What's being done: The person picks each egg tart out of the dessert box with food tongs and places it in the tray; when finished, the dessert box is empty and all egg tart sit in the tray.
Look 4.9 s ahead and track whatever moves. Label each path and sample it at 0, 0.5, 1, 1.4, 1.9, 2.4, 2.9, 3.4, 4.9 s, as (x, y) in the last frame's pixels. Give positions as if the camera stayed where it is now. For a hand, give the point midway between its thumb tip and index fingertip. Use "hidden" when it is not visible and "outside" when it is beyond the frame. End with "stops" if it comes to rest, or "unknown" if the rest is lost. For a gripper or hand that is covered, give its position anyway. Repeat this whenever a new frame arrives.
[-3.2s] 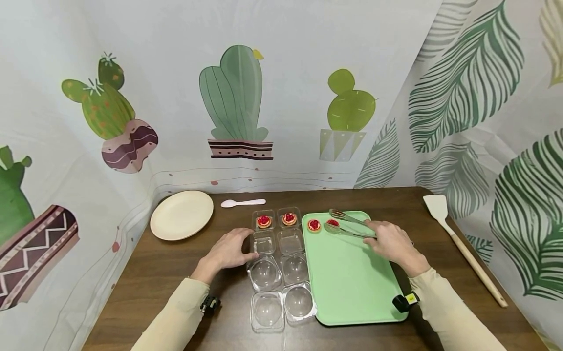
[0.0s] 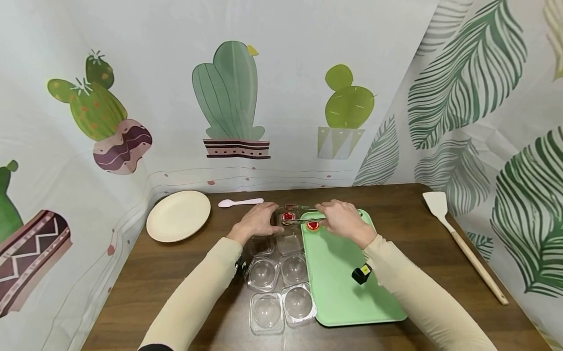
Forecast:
green food tongs: (314, 215) (313, 217) (313, 215) (313, 215) (314, 215) (316, 213) (321, 210) (334, 209) (376, 223)
egg tart with red topping: (289, 216) (291, 218) (292, 217) (292, 217) (290, 216) (292, 213) (295, 210) (306, 208) (350, 214)
right hand: (319, 215) (318, 216) (320, 217) (319, 217) (319, 217) (320, 215) (326, 211) (338, 212) (384, 226)

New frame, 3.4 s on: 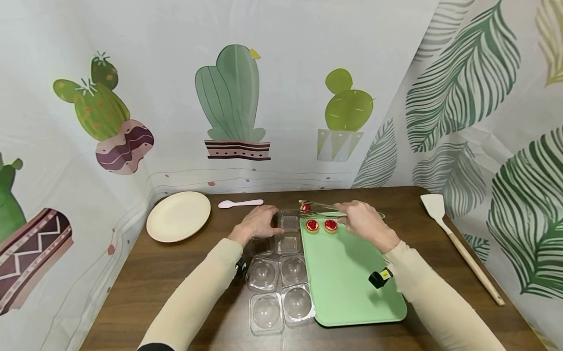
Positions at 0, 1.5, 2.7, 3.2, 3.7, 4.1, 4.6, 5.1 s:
green food tongs: (333, 211) (374, 224) (374, 227) (376, 229) (373, 224) (363, 212) (330, 205) (301, 208)
egg tart with red topping: (305, 209) (349, 215) (348, 221) stops
left hand: (282, 220) (282, 220) (282, 221) (282, 220) (275, 216) (268, 213) (259, 213) (258, 218)
right hand: (337, 213) (383, 227) (383, 231) (386, 232) (383, 227) (370, 215) (336, 207) (307, 209)

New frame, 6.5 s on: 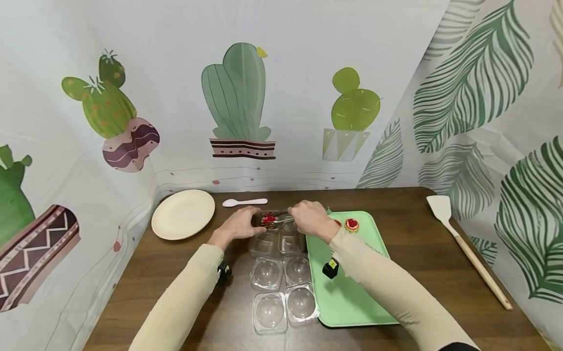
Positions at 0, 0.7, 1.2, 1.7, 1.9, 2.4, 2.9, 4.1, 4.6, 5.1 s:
green food tongs: (289, 216) (290, 216) (290, 217) (291, 215) (292, 214) (301, 212) (318, 217) (350, 241) (352, 244) (352, 245)
egg tart with red topping: (268, 219) (268, 219) (271, 219) (269, 217) (270, 215) (277, 212) (291, 214) (320, 235) (322, 239) (318, 244)
right hand: (298, 218) (298, 218) (298, 217) (298, 218) (300, 217) (310, 216) (325, 218) (356, 244) (357, 248) (360, 248)

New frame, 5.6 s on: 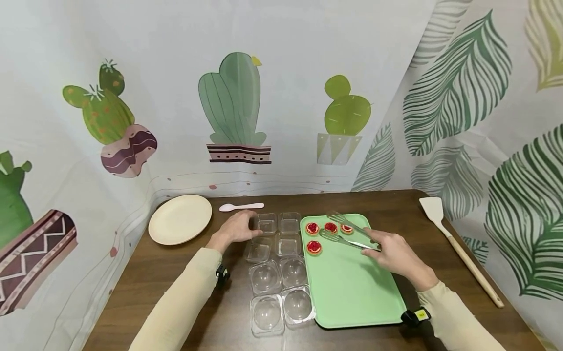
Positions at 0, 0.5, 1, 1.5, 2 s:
green food tongs: (357, 236) (373, 225) (393, 231) (402, 239) (403, 244)
right hand: (365, 241) (385, 234) (402, 236) (410, 245) (410, 250)

